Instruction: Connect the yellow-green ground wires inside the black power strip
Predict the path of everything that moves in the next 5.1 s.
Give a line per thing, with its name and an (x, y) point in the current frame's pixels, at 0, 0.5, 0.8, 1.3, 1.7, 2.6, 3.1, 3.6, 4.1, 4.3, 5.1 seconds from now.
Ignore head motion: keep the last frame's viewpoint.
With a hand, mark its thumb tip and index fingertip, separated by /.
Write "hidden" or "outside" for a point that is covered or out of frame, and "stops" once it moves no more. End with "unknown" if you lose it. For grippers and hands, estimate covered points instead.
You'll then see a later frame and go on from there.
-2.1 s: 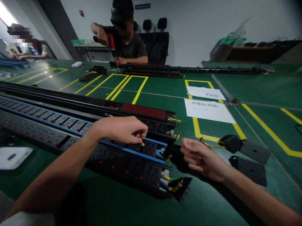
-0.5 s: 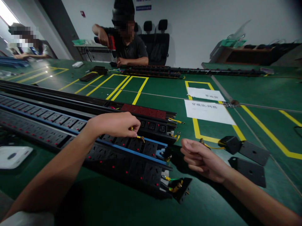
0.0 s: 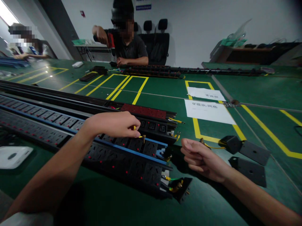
short yellow-green ground wire with ring terminals: (138, 133) (140, 134) (141, 135) (145, 136) (145, 137) (149, 136) (151, 138) (148, 135) (150, 137) (149, 128) (141, 114)
left hand: (139, 135)/(130, 136) (151, 139)/(135, 140) (152, 138)/(134, 141) (150, 140)/(138, 143) (149, 140)/(144, 143) (154, 136)/(137, 140) (150, 137)/(144, 141) (156, 134)/(137, 139) (150, 133)/(147, 137) (150, 131)/(151, 135) (146, 115)/(144, 117)

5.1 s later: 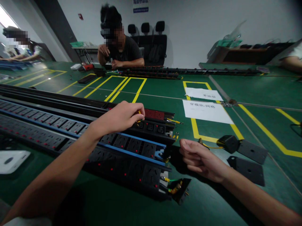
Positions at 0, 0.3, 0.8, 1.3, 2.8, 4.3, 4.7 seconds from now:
short yellow-green ground wire with ring terminals: (139, 116) (139, 117) (142, 118) (145, 118) (146, 117) (143, 114) (143, 114)
left hand: (144, 116)/(143, 119) (143, 118)/(141, 121) (145, 121)/(143, 123) (148, 120)/(144, 122) (151, 105)/(144, 114) (148, 102)/(142, 112) (148, 103)/(142, 112)
right hand: (182, 144)/(191, 152) (183, 145)/(191, 153) (182, 145)/(192, 153) (182, 145)/(191, 152) (169, 155)/(161, 157) (182, 143)/(178, 133) (178, 141)/(170, 134)

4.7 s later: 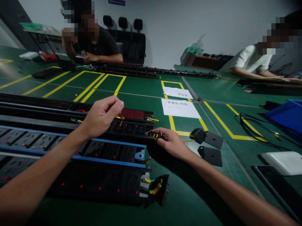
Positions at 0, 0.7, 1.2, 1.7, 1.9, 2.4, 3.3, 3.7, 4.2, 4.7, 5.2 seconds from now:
short yellow-green ground wire with ring terminals: (118, 117) (118, 116) (130, 126) (128, 125) (127, 124) (129, 126) (152, 146) (156, 145) (160, 142) (159, 143) (157, 142)
left hand: (124, 104)/(117, 114) (123, 104)/(117, 115) (135, 117)/(132, 124) (132, 115)/(130, 121) (134, 118)/(128, 126) (133, 119)/(122, 129) (155, 142)/(146, 155) (159, 148)/(152, 156) (154, 151)/(154, 150) (147, 149)/(148, 148) (152, 146)/(150, 142)
right hand: (158, 140)/(150, 134) (157, 141)/(149, 134) (161, 138)/(157, 134) (159, 138)/(155, 135) (159, 139)/(155, 135) (159, 141)/(154, 137) (150, 158)/(152, 160) (152, 152)/(158, 159) (157, 145)/(157, 150) (155, 145)/(153, 146) (160, 132)/(158, 133)

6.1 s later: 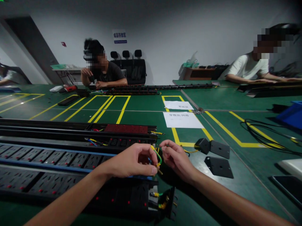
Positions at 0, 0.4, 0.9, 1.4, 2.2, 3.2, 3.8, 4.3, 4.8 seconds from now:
short yellow-green ground wire with ring terminals: (159, 158) (150, 161) (148, 161) (149, 163) (147, 168) (150, 168) (153, 169) stops
left hand: (159, 174)/(157, 167) (155, 169)/(158, 169) (149, 168)/(154, 169) (150, 169)/(154, 169) (148, 171)/(153, 171) (151, 172)/(155, 170) (155, 172)/(156, 172) stops

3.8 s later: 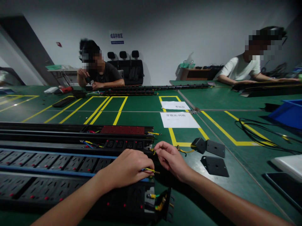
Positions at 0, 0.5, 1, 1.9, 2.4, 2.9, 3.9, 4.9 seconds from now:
short yellow-green ground wire with ring terminals: (150, 170) (152, 168) (152, 170) (152, 168) (151, 169) (151, 166) (151, 162) (150, 162)
left hand: (152, 174)/(153, 173) (152, 174)/(151, 173) (151, 173)/(152, 174) (156, 173)/(153, 174) (157, 177)/(153, 174) (150, 165)/(151, 165) (148, 164)/(146, 163) (144, 167)/(147, 161)
right hand: (156, 150)/(156, 151) (156, 150)/(156, 150) (156, 150)/(156, 150) (155, 150)/(156, 151) (155, 151)/(156, 152) (155, 151)/(156, 152) (150, 162)/(155, 167) (150, 163)/(157, 169)

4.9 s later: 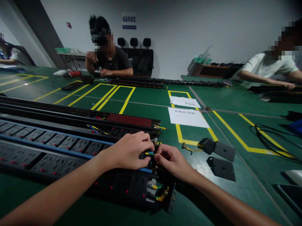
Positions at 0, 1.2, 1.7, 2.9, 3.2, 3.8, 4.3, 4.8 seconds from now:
right hand: (154, 155)/(161, 162) (154, 154)/(159, 160) (155, 157)/(157, 160) (159, 157)/(162, 163) (159, 156)/(162, 163) (159, 156)/(166, 167) stops

